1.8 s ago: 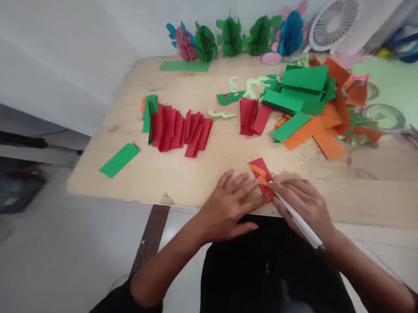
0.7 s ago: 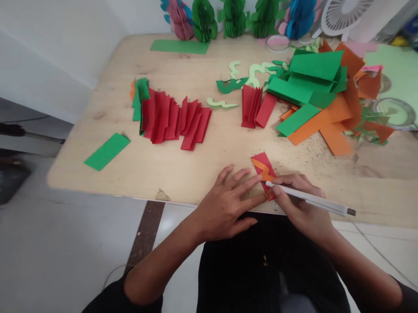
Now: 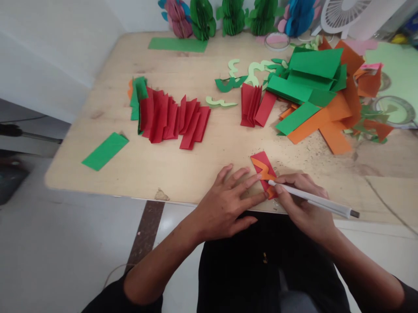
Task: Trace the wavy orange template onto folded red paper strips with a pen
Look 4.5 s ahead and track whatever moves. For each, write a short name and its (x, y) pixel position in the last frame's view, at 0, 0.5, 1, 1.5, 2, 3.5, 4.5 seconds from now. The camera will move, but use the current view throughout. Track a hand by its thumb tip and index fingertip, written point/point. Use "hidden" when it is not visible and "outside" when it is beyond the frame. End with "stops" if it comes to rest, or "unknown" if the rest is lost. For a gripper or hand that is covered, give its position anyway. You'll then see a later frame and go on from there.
white pen: (313, 199) (319, 205) (320, 208) (321, 207) (320, 207) (340, 205) (328, 204)
wavy orange paper template: (265, 175) (266, 175) (266, 175) (265, 176) (266, 176) (267, 179) (268, 189)
folded red paper strip: (265, 173) (266, 174) (266, 174) (264, 175) (264, 175) (277, 181) (280, 191)
left hand: (256, 218)/(268, 196) (257, 218)/(267, 196) (257, 217)/(269, 197) (257, 218)/(268, 197) (257, 218)/(270, 196) (258, 171)/(262, 165) (254, 178)/(256, 179)
right hand: (278, 186)/(275, 186) (282, 188)/(280, 189) (283, 189)/(281, 191) (283, 190)/(281, 193) (280, 192)/(280, 196) (315, 189)/(301, 177) (312, 193)/(299, 179)

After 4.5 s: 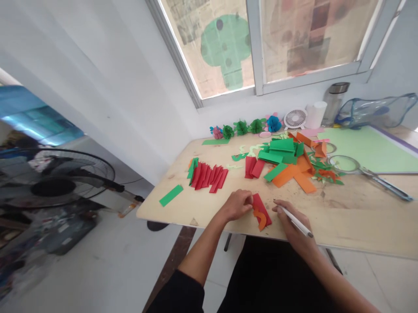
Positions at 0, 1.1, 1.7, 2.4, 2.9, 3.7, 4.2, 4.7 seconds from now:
white pen: (293, 219) (297, 223) (297, 225) (297, 227) (296, 228) (292, 217) (297, 217) (309, 220)
wavy orange paper template: (259, 216) (275, 203) (274, 204) (273, 205) (272, 205) (267, 197) (272, 196) (280, 196)
folded red paper strip: (262, 211) (258, 206) (234, 190) (224, 176) stops
left hand: (250, 208)/(250, 207) (268, 225)/(269, 212) (240, 208)/(243, 201) (245, 170)/(242, 167) unknown
right hand: (278, 209)/(274, 204) (278, 210)/(279, 205) (278, 210)/(279, 205) (277, 211)/(276, 208) (276, 212)/(275, 208) (269, 203)/(271, 199) (272, 201)/(276, 199) (281, 200)/(285, 198)

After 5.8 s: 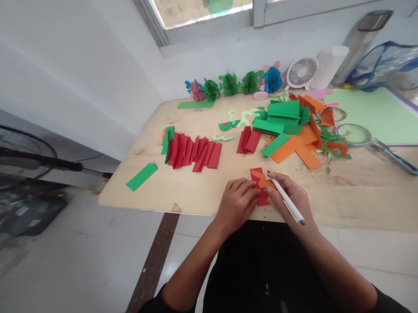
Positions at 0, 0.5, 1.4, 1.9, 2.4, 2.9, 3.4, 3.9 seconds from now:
white pen: (286, 198) (285, 210) (286, 226) (281, 221) (274, 218) stops
wavy orange paper template: (263, 182) (262, 188) (263, 195) (262, 195) stops
folded red paper strip: (260, 186) (259, 186) (262, 195) stops
left hand: (257, 197)/(260, 194) (257, 197)/(259, 196) (260, 211)/(260, 201) (260, 210)/(259, 200) (258, 211)/(259, 200) (257, 205)/(259, 192) stops
right hand: (267, 187)/(268, 177) (273, 200)/(271, 188) (280, 214)/(270, 203) (276, 209)/(268, 197) (271, 207)/(260, 195) stops

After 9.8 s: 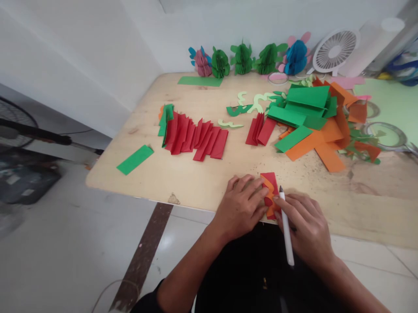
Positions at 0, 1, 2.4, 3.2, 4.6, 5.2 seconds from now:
white pen: (285, 226) (288, 227) (286, 227) (286, 227) (297, 184) (294, 184)
right hand: (281, 212)/(273, 200) (282, 212)/(274, 201) (280, 212)/(272, 203) (281, 212)/(274, 203) (268, 177)/(267, 176) (268, 177)/(266, 176)

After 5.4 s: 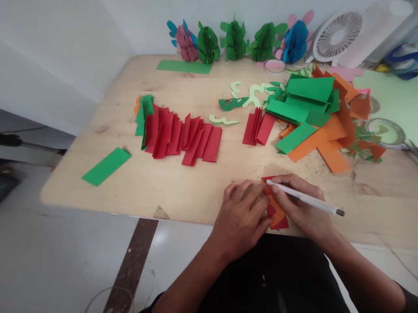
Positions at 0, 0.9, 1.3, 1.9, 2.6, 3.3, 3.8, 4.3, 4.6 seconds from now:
white pen: (304, 197) (321, 220) (323, 226) (324, 232) (325, 211) (337, 232) (343, 241) (323, 263) (321, 267)
right hand: (274, 187)/(271, 185) (289, 203)/(286, 201) (291, 206)/(288, 205) (292, 210)/(289, 211) (290, 205)/(290, 207) (299, 215)/(297, 216) (304, 220)/(301, 221) (291, 233)/(281, 222) (290, 234)/(282, 223)

